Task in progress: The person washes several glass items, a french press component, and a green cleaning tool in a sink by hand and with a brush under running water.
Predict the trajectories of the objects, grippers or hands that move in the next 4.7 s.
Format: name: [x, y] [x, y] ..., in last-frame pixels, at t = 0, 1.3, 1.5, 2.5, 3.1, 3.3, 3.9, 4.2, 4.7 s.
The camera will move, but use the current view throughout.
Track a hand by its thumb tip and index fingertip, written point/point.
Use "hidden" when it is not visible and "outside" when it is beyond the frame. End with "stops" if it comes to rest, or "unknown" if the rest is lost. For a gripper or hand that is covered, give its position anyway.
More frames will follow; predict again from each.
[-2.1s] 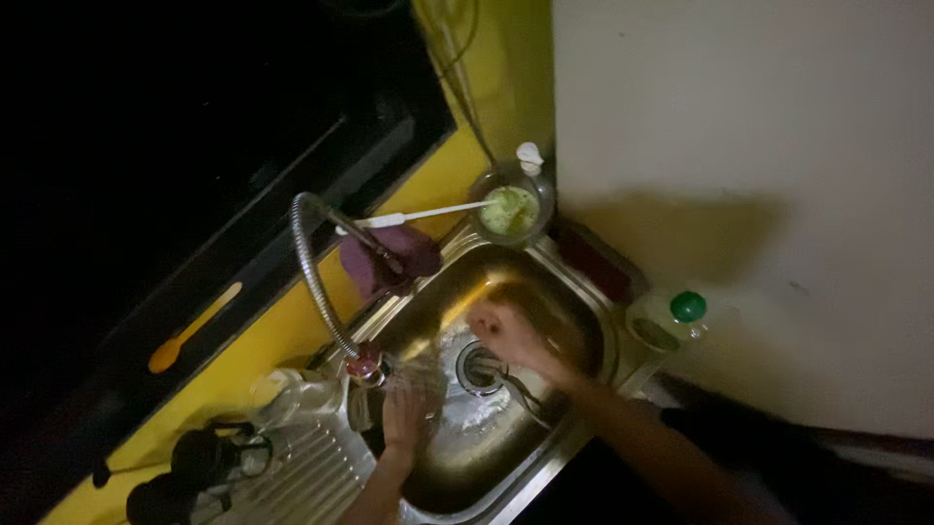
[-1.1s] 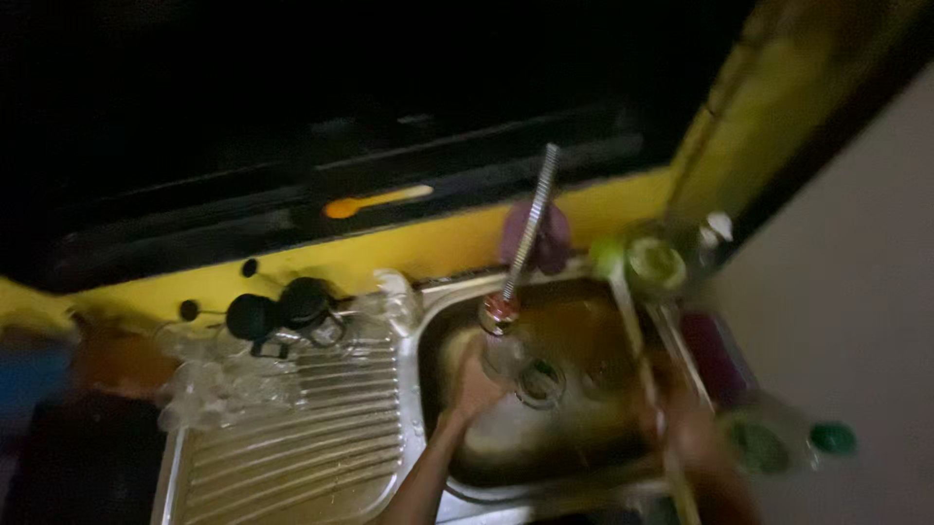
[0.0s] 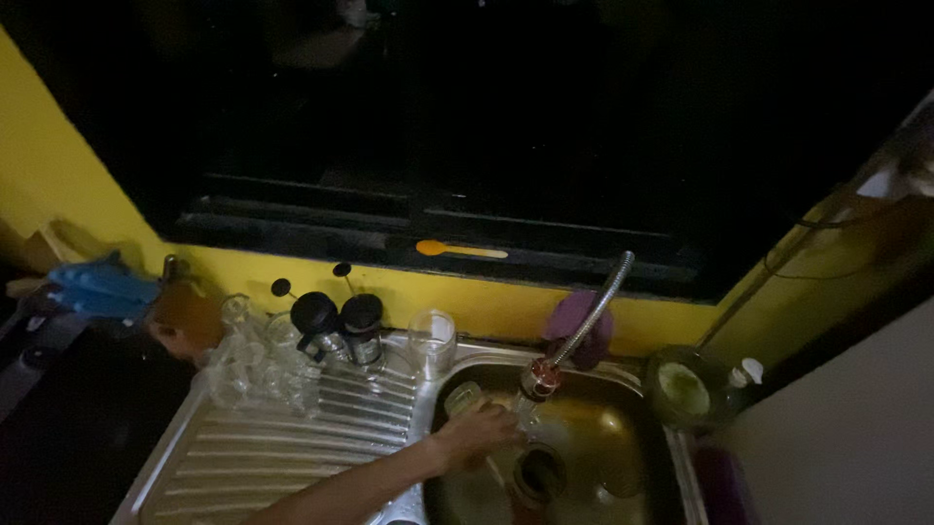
clear ribbed drinking glass: [471, 407] [475, 398] [470, 387] [475, 408] [518, 412] [520, 418] [512, 451] [514, 455] [495, 445]
white-handled brush with green sponge head: [499, 475] [502, 489] [506, 487] [502, 504] [703, 389] [680, 317] [635, 335] stops
left hand: [483, 449]/[525, 435] [490, 434]/[520, 426] [488, 426]/[514, 419] [472, 447]/[513, 432] [537, 441]/[514, 388] [536, 442]/[506, 394] [509, 426]/[506, 407] [489, 401]/[512, 407] [475, 422]/[481, 426]
right hand: [506, 466]/[505, 471] [521, 522]/[520, 515] [526, 514]/[521, 490] outside [718, 370]/[694, 366] [694, 315]/[671, 321] [541, 407]/[547, 396] [517, 424]/[525, 412] [510, 420]/[514, 404]

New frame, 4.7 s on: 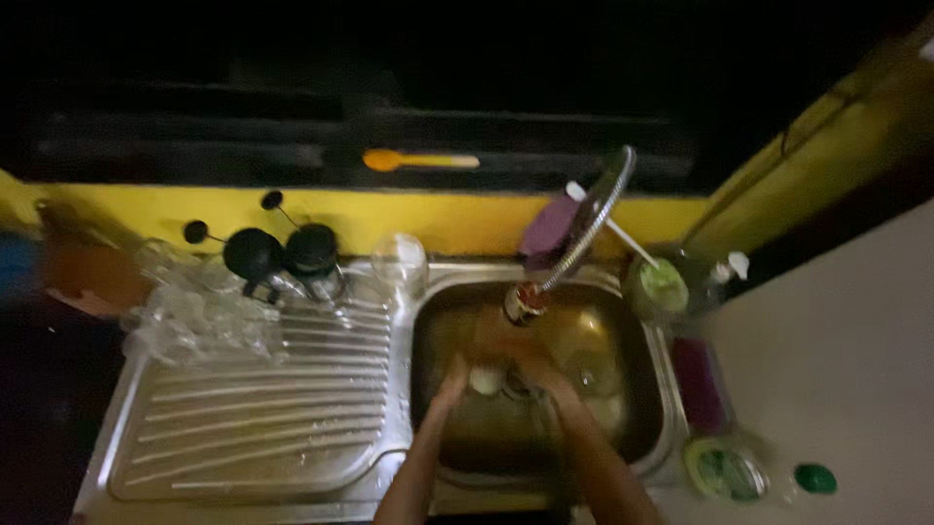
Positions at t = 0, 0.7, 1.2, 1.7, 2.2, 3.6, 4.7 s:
clear ribbed drinking glass: [487, 365] [463, 347] [490, 342] [505, 359] [498, 356] [489, 365] [493, 346]
left hand: [462, 341]/[468, 341] [454, 353]/[443, 338] [497, 376]/[467, 337] [500, 370]/[503, 356] [494, 364]/[501, 365] [493, 383]/[473, 339] [459, 375]/[465, 340]
right hand: [504, 345]/[504, 325] [496, 332]/[512, 309] [480, 342]/[495, 313] [508, 342]/[522, 312] [499, 343]/[516, 311] [480, 353]/[512, 316] [489, 349]/[518, 311]

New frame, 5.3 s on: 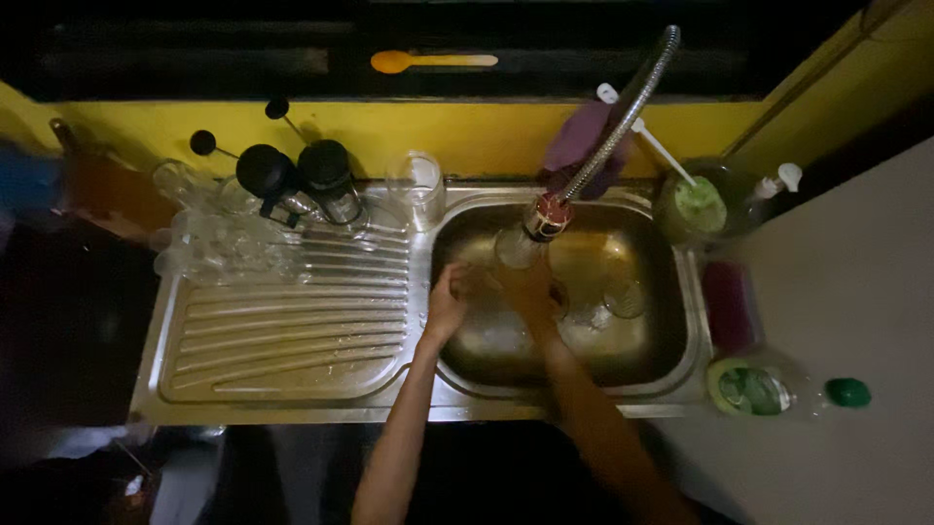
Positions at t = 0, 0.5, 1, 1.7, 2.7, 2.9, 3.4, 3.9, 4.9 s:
clear ribbed drinking glass: [506, 258] [490, 270] [499, 269] [514, 285] [503, 264] [521, 283] [526, 260] [517, 253] [452, 258]
left hand: [462, 288]/[465, 263] [488, 299]/[461, 258] [484, 247]/[474, 243] [493, 240]/[514, 248] [477, 245]/[515, 249] [497, 235]/[505, 228] [515, 253]/[533, 252] [514, 244]/[514, 233] [481, 256]/[450, 230]
right hand: [487, 267]/[518, 229] [492, 271]/[522, 232] [492, 269]/[527, 233] [506, 253]/[544, 221] [499, 283]/[527, 243] [509, 289]/[539, 252] [523, 257]/[541, 226] [524, 235]/[533, 215] [568, 293]/[562, 292]

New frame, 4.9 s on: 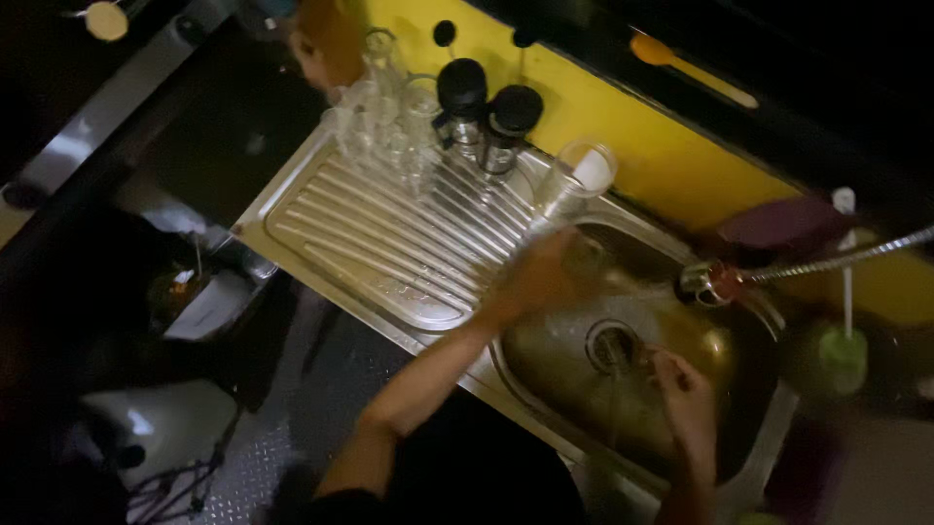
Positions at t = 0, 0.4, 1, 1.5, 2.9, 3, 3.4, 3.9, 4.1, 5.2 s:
clear ribbed drinking glass: [572, 262] [467, 170] [450, 157] [456, 165] stops
clear ribbed drinking glass: [664, 372] [677, 399] [683, 403] [605, 301] [584, 282] [578, 287] [578, 297] [593, 303] [598, 308] [601, 295]
left hand: [603, 278]/[582, 235] [500, 195]/[464, 143] [484, 186]/[442, 131] [596, 323]/[601, 288] [579, 303]/[597, 286] [574, 313]/[616, 284] [588, 281]/[595, 298] [604, 264]/[608, 285] [623, 263]/[618, 264] [585, 256]/[593, 256]
right hand: [656, 359]/[647, 353] [655, 414]/[660, 399] [688, 395]/[715, 390] [623, 316]/[667, 298] [619, 315]/[636, 303] [617, 313]/[633, 301] [605, 302]/[615, 292] [592, 305]/[618, 291] [604, 304]/[633, 291] [608, 304]/[642, 284]

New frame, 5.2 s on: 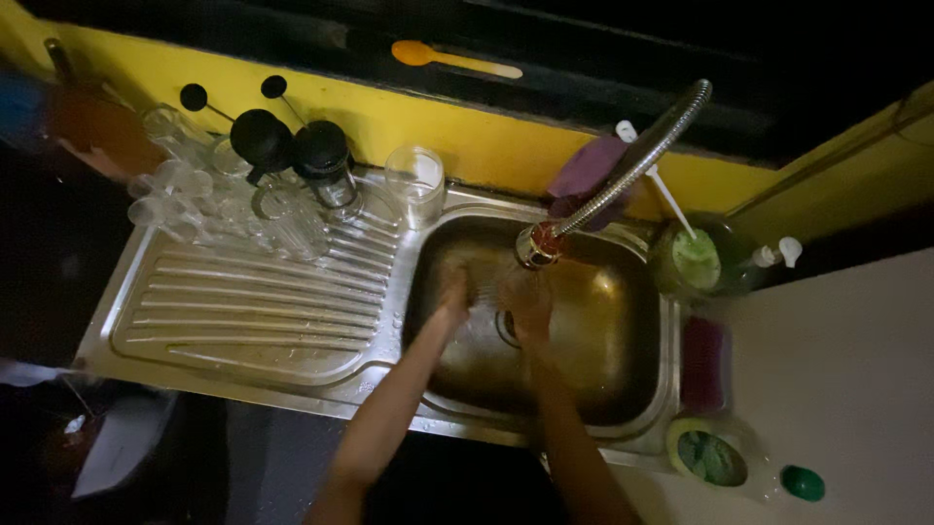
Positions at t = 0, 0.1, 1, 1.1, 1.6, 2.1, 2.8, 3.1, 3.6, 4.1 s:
clear ribbed drinking glass: [493, 287] [505, 284] [496, 291] [471, 306] [356, 224] stops
left hand: [466, 258]/[475, 255] [483, 275]/[491, 274] [459, 297]/[459, 281] [455, 309]/[457, 291] [330, 324]/[325, 311] [340, 327]/[342, 330] [402, 363]/[401, 361] [420, 368]/[414, 368] [313, 458]/[325, 481] [293, 479]/[284, 500]
right hand: [491, 297]/[512, 267] [488, 291]/[509, 261] [474, 310]/[492, 275] [455, 316]/[472, 280] [343, 243]/[373, 199] [368, 281]/[388, 228] [619, 186]/[618, 187] [610, 184]/[611, 187] [613, 173]/[609, 167] [695, 327]/[652, 303]

